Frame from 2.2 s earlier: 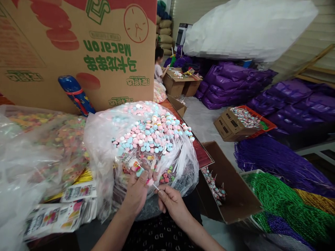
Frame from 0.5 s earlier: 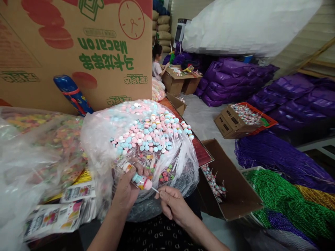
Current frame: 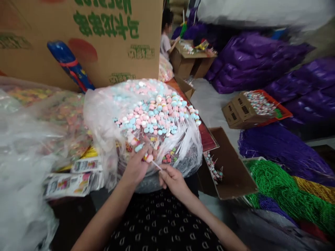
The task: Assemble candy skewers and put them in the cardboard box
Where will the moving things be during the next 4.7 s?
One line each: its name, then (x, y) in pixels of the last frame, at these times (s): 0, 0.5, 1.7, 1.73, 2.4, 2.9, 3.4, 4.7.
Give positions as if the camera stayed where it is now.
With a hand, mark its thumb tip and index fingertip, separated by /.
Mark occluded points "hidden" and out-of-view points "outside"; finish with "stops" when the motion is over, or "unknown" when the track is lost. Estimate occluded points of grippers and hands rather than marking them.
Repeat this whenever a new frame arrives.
candy skewer in printed wrapper: (141, 150) (141, 152) (145, 157) (146, 157) (148, 156) (146, 156) (146, 151) (156, 140)
left hand: (152, 148)/(149, 152) (135, 142)/(139, 137) (146, 147)/(151, 149) (146, 147)/(151, 149) (148, 148)/(151, 151) (144, 144)/(148, 149) (152, 146)/(154, 151) (160, 153)/(159, 149)
right hand: (159, 170)/(155, 172) (162, 172)/(157, 176) (154, 164)/(150, 166) (154, 164)/(150, 165) (160, 162)/(155, 161) (164, 163)/(159, 164) (159, 170)/(154, 174) (164, 169)/(158, 160)

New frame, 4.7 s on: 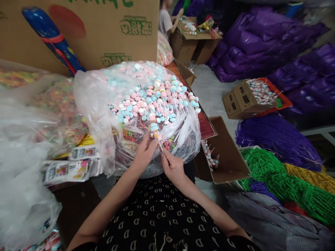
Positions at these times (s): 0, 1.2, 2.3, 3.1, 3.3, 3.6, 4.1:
candy skewer in printed wrapper: (154, 126) (159, 135) (165, 135) (165, 134) (166, 137) (165, 134) (163, 134)
left hand: (159, 139)/(158, 136) (162, 147)/(158, 157) (165, 143)/(164, 147) (164, 144)/(162, 145) (162, 144)/(162, 142) (163, 143)/(163, 150) (163, 143)/(161, 143)
right hand: (162, 156)/(156, 147) (164, 144)/(159, 145) (169, 146)/(165, 149) (168, 146)/(163, 147) (167, 148)/(162, 149) (168, 146)/(165, 146) (167, 145)/(163, 142)

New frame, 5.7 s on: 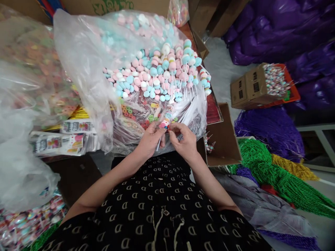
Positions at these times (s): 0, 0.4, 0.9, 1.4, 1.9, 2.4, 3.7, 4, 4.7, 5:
candy skewer in printed wrapper: (167, 119) (168, 121) (172, 125) (169, 118) (178, 120) (161, 122) (151, 119) (152, 114) (160, 111) (154, 114)
left hand: (168, 128)/(165, 127) (171, 129)/(166, 128) (169, 130)/(163, 130) (167, 132)/(166, 131) (167, 132)/(168, 124) (168, 123)/(170, 126) (157, 116)/(160, 120) (166, 124)/(169, 129) (162, 127)/(159, 133) (161, 130)/(158, 137)
right hand: (170, 131)/(168, 129) (174, 129)/(169, 128) (172, 136)/(169, 139) (160, 142)/(165, 131) (171, 138)/(168, 139) (172, 139)/(165, 142) (165, 139)/(161, 142) (164, 138)/(160, 145) (171, 137)/(165, 129) (168, 134)/(163, 127)

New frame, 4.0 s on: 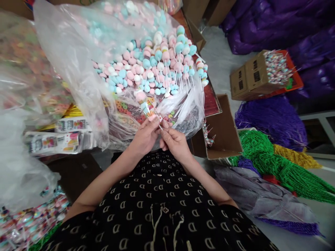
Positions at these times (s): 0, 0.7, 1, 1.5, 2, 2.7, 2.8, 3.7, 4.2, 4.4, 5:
candy skewer in printed wrapper: (146, 107) (155, 104) (150, 107) (151, 105) (158, 111) (158, 113) (158, 113) (146, 111) (136, 109) (144, 113) (143, 115)
left hand: (161, 117)/(164, 122) (158, 120)/(155, 127) (157, 124)/(154, 131) (164, 123)/(160, 114) (158, 121)/(157, 125) (161, 120)/(160, 124) (163, 122)/(164, 126) (153, 104)/(156, 108) (139, 99)/(146, 102) (150, 106)/(155, 108) (149, 105)/(154, 107)
right hand: (160, 131)/(157, 139) (168, 130)/(161, 123) (164, 128)/(160, 121) (168, 126)/(162, 119) (163, 128)/(160, 121) (170, 126)/(163, 120) (166, 127)/(160, 120) (169, 125)/(166, 125) (168, 127)/(166, 127) (161, 131)/(160, 123) (161, 135)/(158, 140)

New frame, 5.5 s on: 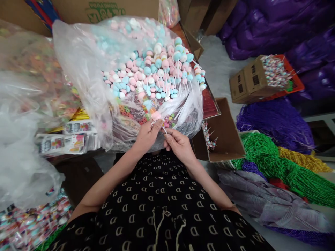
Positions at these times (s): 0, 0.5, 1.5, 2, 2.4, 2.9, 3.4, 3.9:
candy skewer in printed wrapper: (148, 105) (150, 103) (154, 110) (177, 115) (168, 112) outside (2, 113) (14, 110)
left hand: (164, 121)/(161, 131) (165, 120)/(162, 131) (165, 122)/(162, 136) (172, 127)/(169, 127) (162, 127)/(164, 136) (28, 120)/(58, 127) (27, 125)/(45, 130) (30, 121)/(54, 129)
right hand: (165, 134)/(159, 132) (167, 133)/(160, 123) (171, 129)/(166, 126) (166, 119)/(168, 117) (159, 120)/(162, 112) (76, 118)/(67, 117) (89, 113)/(91, 115) (93, 109)/(95, 114)

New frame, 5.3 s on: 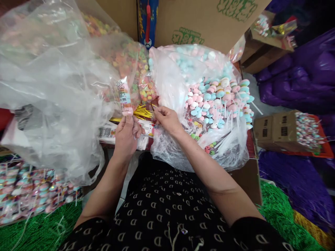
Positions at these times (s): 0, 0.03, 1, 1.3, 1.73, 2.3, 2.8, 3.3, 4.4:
candy skewer in printed wrapper: (125, 98) (125, 98) (179, 110) (195, 114) (232, 146) (215, 130) (217, 128) (216, 159) (220, 159)
gold twist tie: (153, 108) (154, 108) (167, 123) (179, 127) (214, 161) (205, 143) (207, 141) hidden hidden
right hand: (154, 112)/(153, 115) (154, 112)/(153, 115) (171, 126)/(166, 128) (187, 130)/(185, 136) (226, 159)/(210, 153) (210, 141)/(204, 144) (213, 144)/(204, 145) (221, 142)/(213, 144) (231, 140)/(220, 140)

